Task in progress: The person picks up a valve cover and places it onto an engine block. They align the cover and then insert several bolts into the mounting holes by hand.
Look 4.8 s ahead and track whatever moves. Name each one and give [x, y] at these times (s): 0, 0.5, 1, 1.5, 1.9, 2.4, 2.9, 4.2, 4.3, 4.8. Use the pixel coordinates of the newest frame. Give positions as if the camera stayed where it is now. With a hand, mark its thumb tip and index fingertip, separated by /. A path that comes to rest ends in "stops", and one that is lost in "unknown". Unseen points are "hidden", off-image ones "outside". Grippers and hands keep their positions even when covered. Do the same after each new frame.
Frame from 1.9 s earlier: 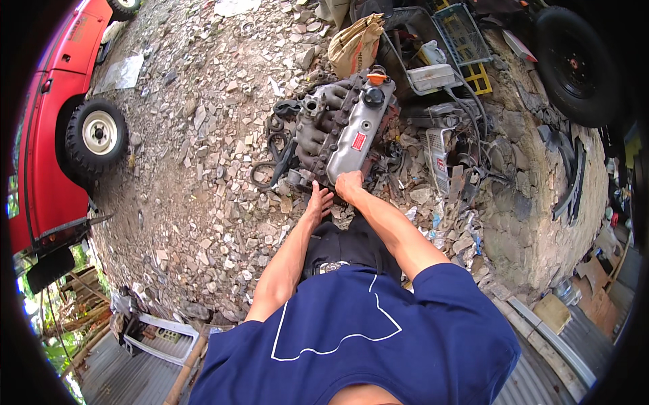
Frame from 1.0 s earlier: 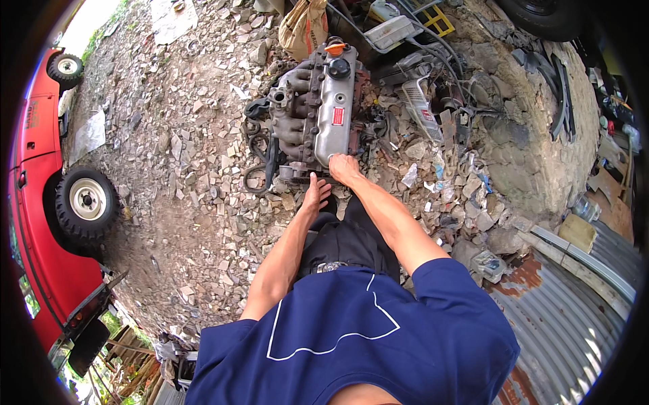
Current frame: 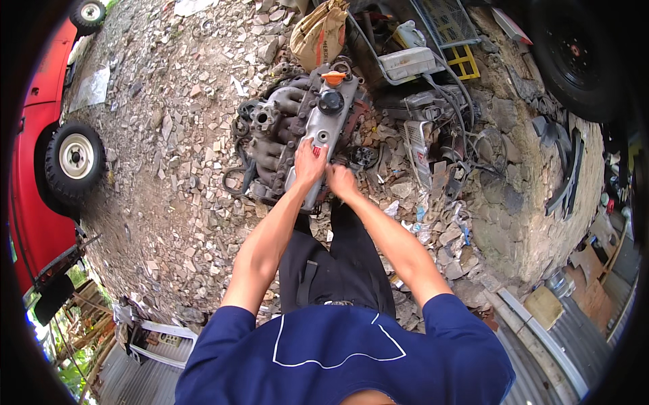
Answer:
left hand: [326, 147]/[309, 138] [334, 129]/[314, 114] [335, 130]/[315, 115] [335, 129]/[315, 114] [336, 129]/[316, 114] [336, 130]/[316, 114] [335, 130]/[315, 115] [331, 128]/[314, 113] [331, 127]/[314, 112] [325, 118]/[316, 108]
right hand: [327, 165]/[331, 174] [351, 79]/[354, 75] [346, 79]/[354, 85] [347, 78]/[354, 81] [349, 77]/[354, 78] [347, 77]/[356, 84] [348, 81]/[356, 82] [338, 119]/[350, 114] [343, 114]/[349, 113] [386, 156]/[377, 162]

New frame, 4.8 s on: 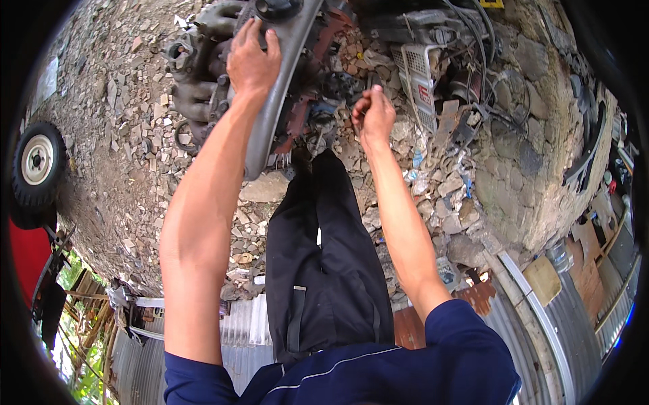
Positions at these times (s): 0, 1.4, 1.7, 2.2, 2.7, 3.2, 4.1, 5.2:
gray cloth rag: hidden [369, 110] [393, 138] [394, 112] [285, 46] [314, 27] [328, 4] outside
left hand: [271, 31]/[257, 19] [373, 118]/[372, 124] [390, 124]/[379, 118] [402, 123]/[392, 131] [255, 61]/[245, 61] [254, 59]/[246, 57] [259, 59]/[247, 59] [261, 56]/[249, 56]
right hand: [378, 87]/[364, 97] [380, 107]/[376, 106] [402, 142]/[397, 144] [406, 138]/[401, 105] [270, 66]/[280, 44] [304, 24]/[326, 23] [323, 3]/outside [259, 8]/outside

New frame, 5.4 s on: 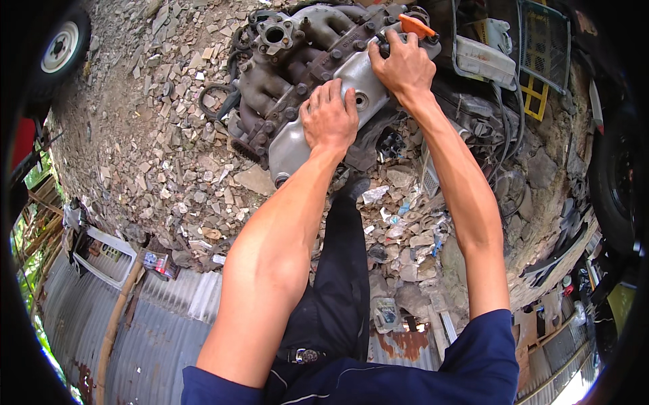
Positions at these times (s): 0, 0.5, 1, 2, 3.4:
gray cloth rag: [385, 40] [384, 37] [409, 88] [337, 85] [355, 159]
right hand: [374, 47]/[390, 37] [374, 45]/[386, 38] [418, 54]/[423, 53] [338, 96]/[340, 78] [335, 161]/[343, 137]

